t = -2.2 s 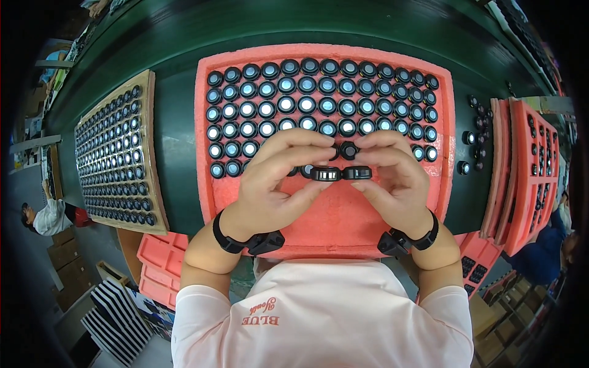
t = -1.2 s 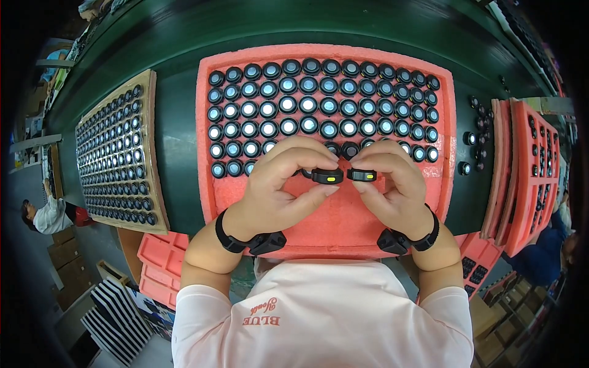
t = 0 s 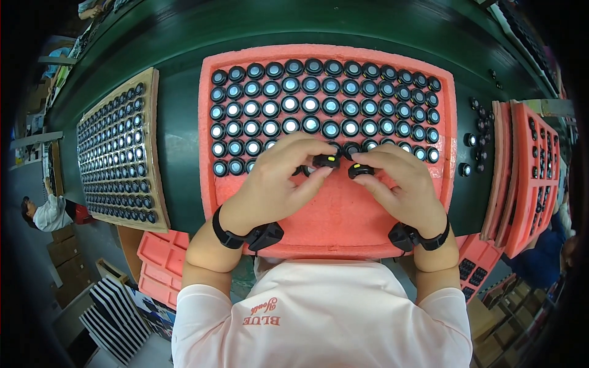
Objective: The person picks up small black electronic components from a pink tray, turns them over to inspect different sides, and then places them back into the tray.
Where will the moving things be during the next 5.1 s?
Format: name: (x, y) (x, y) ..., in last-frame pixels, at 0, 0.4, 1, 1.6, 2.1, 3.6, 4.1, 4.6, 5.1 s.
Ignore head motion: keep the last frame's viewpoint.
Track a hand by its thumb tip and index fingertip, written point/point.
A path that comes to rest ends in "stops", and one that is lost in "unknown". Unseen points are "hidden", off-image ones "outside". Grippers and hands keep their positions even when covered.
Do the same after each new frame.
round black component: (326, 161) (338, 174) (333, 172) (331, 172) (336, 170) hidden hidden hidden hidden
round black component: (492, 73) (492, 73) (492, 73) (492, 73) (492, 73) hidden (334, 164) (329, 167) (332, 161)
round black component: (498, 84) (498, 84) (498, 84) (498, 84) (498, 84) hidden (353, 170) (365, 166) (361, 163)
left hand: (327, 174)/(330, 155) (329, 183)/(340, 176) (321, 176)/(330, 166) (324, 183)/(328, 172) (335, 185)/(332, 177) (341, 189)/(349, 167) (333, 181)/(338, 147) (330, 178)/(335, 154) (328, 175)/(339, 145)
right hand: (365, 178)/(363, 163) (367, 181)/(365, 169) (360, 182)/(363, 174) (358, 180)/(365, 170) (464, 88)/(468, 89) (357, 196)/(335, 171) (349, 184)/(350, 145) (356, 181)/(358, 147) (354, 181)/(354, 151)

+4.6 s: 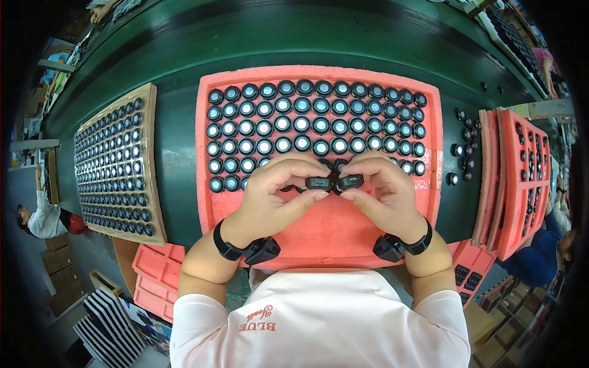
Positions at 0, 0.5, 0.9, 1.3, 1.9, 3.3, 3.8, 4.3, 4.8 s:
round black component: (350, 182) (348, 180) (350, 179) (350, 179) (348, 182) (342, 183) (345, 182) (344, 188) (429, 116)
left hand: (320, 194)/(324, 171) (318, 190)/(328, 163) (320, 193)/(324, 155) (320, 193)/(326, 158) (314, 185)/(323, 162) (313, 185)/(321, 160) (317, 181)/(324, 159) (315, 189)/(323, 167) (307, 179)/(312, 159)
right hand: (344, 195)/(345, 164) (342, 196)/(342, 168) (346, 194)/(346, 162) (345, 194)/(347, 164) (343, 197)/(343, 167) (339, 192)/(337, 165) (342, 194)/(340, 167) (340, 200)/(338, 173) (423, 123)/(427, 107)

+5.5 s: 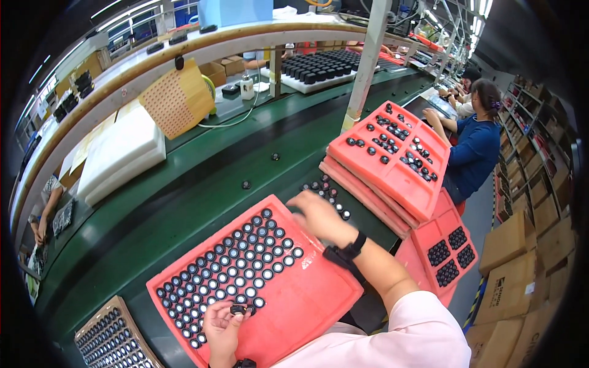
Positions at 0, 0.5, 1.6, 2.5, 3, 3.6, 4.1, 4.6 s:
round black component: (238, 309) (236, 306) (237, 311) (238, 307) (226, 307) (210, 297) stops
round black component: (246, 185) (246, 185) (246, 185) (246, 185) (246, 185) (246, 185) (185, 229) (259, 171)
round black component: (275, 156) (275, 156) (275, 156) (275, 156) (275, 156) (237, 179) hidden hidden
left hand: (238, 313)/(230, 301) (239, 313)/(227, 301) (244, 315)/(238, 302) (244, 311)/(232, 301) (233, 309)/(220, 301) (210, 299)/(206, 285) (209, 298)/(210, 282) (211, 297)/(211, 281)
right hand: (294, 215)/(291, 203) (236, 313)/(231, 304) (241, 308)/(240, 311) (243, 307)/(231, 305) (229, 300)/(232, 300) (241, 185)/(233, 174) (207, 216)/(193, 215) (267, 174)/(257, 168)

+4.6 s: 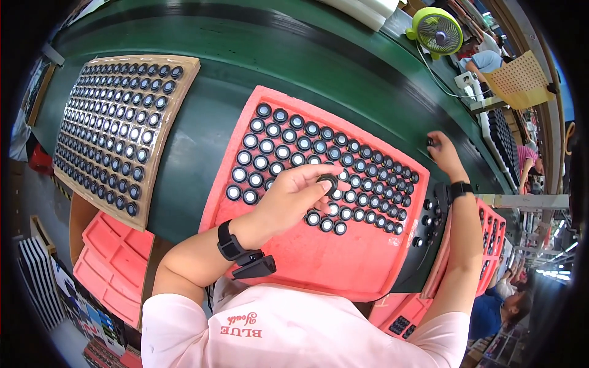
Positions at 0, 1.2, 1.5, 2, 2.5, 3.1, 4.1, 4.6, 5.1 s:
round black component: (327, 184) (340, 216) (340, 222) (331, 217) (331, 227) (369, 291) (372, 307) (352, 285) (360, 302)
round black component: (431, 142) hidden hidden hidden (462, 176) stops
left hand: (327, 184)/(340, 170) (332, 227)/(356, 194) (329, 228)/(356, 199) (332, 228)/(345, 198) (324, 214)/(332, 188) (371, 288)/(385, 266) (379, 309)/(388, 280) (357, 283)/(365, 255) (358, 297)/(374, 273)
right hand: (430, 149)/(430, 135) (369, 229)/(373, 214) (348, 232)/(356, 213) (341, 228)/(349, 211) (338, 247)/(347, 236) (368, 297)/(381, 293) (369, 312)/(386, 303) (354, 293)/(365, 285) (363, 314)/(372, 308)

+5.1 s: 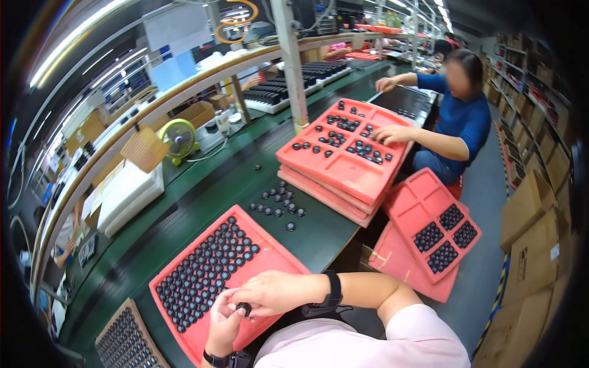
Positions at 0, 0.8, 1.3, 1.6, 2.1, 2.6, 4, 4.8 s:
round black component: (243, 309) (229, 311) (233, 293) (305, 220) (407, 152) (404, 150) (394, 143) hidden
left hand: (242, 309)/(237, 289) (234, 309)/(231, 290) (234, 300)/(231, 281) (224, 285)/(226, 274) (201, 270)/(204, 266) (207, 269)/(209, 266) (203, 271)/(206, 269) (176, 224)/(175, 224)
right hand: (252, 313)/(240, 305) (241, 313)/(227, 304) (242, 298)/(227, 286) (311, 230)/(306, 215) (403, 156)/(406, 152) (401, 154)/(405, 151) (396, 92)/(401, 76) (258, 172)/(257, 164)

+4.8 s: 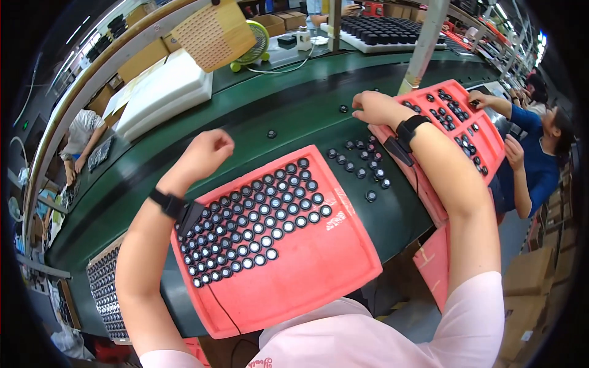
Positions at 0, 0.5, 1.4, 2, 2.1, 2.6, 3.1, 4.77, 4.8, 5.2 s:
round black component: (271, 134) (263, 138) (215, 192) (227, 243) (224, 242) (212, 245) (211, 241) (251, 255) stops
round black component: (343, 109) (360, 130) (403, 196) (399, 203) (399, 203) hidden hidden (396, 201) stops
round black component: (374, 92) (374, 92) (374, 92) (374, 92) (374, 92) (374, 92) hidden (272, 248) stops
left hand: (231, 149)/(229, 147) (264, 143)/(265, 135) (208, 188)/(211, 189) (226, 246)/(222, 235) (223, 245)/(219, 235) (214, 251)/(211, 241) (211, 248)/(207, 244) (254, 261)/(248, 247) (255, 262)/(249, 246) (258, 267)/(252, 250)
right hand: (356, 116)/(356, 106) (334, 119)/(327, 110) (399, 201)/(400, 189) (400, 205)/(403, 197) (399, 205)/(402, 197) (373, 144)/(374, 136) (336, 107)/(335, 102) (272, 258)/(264, 243) stops

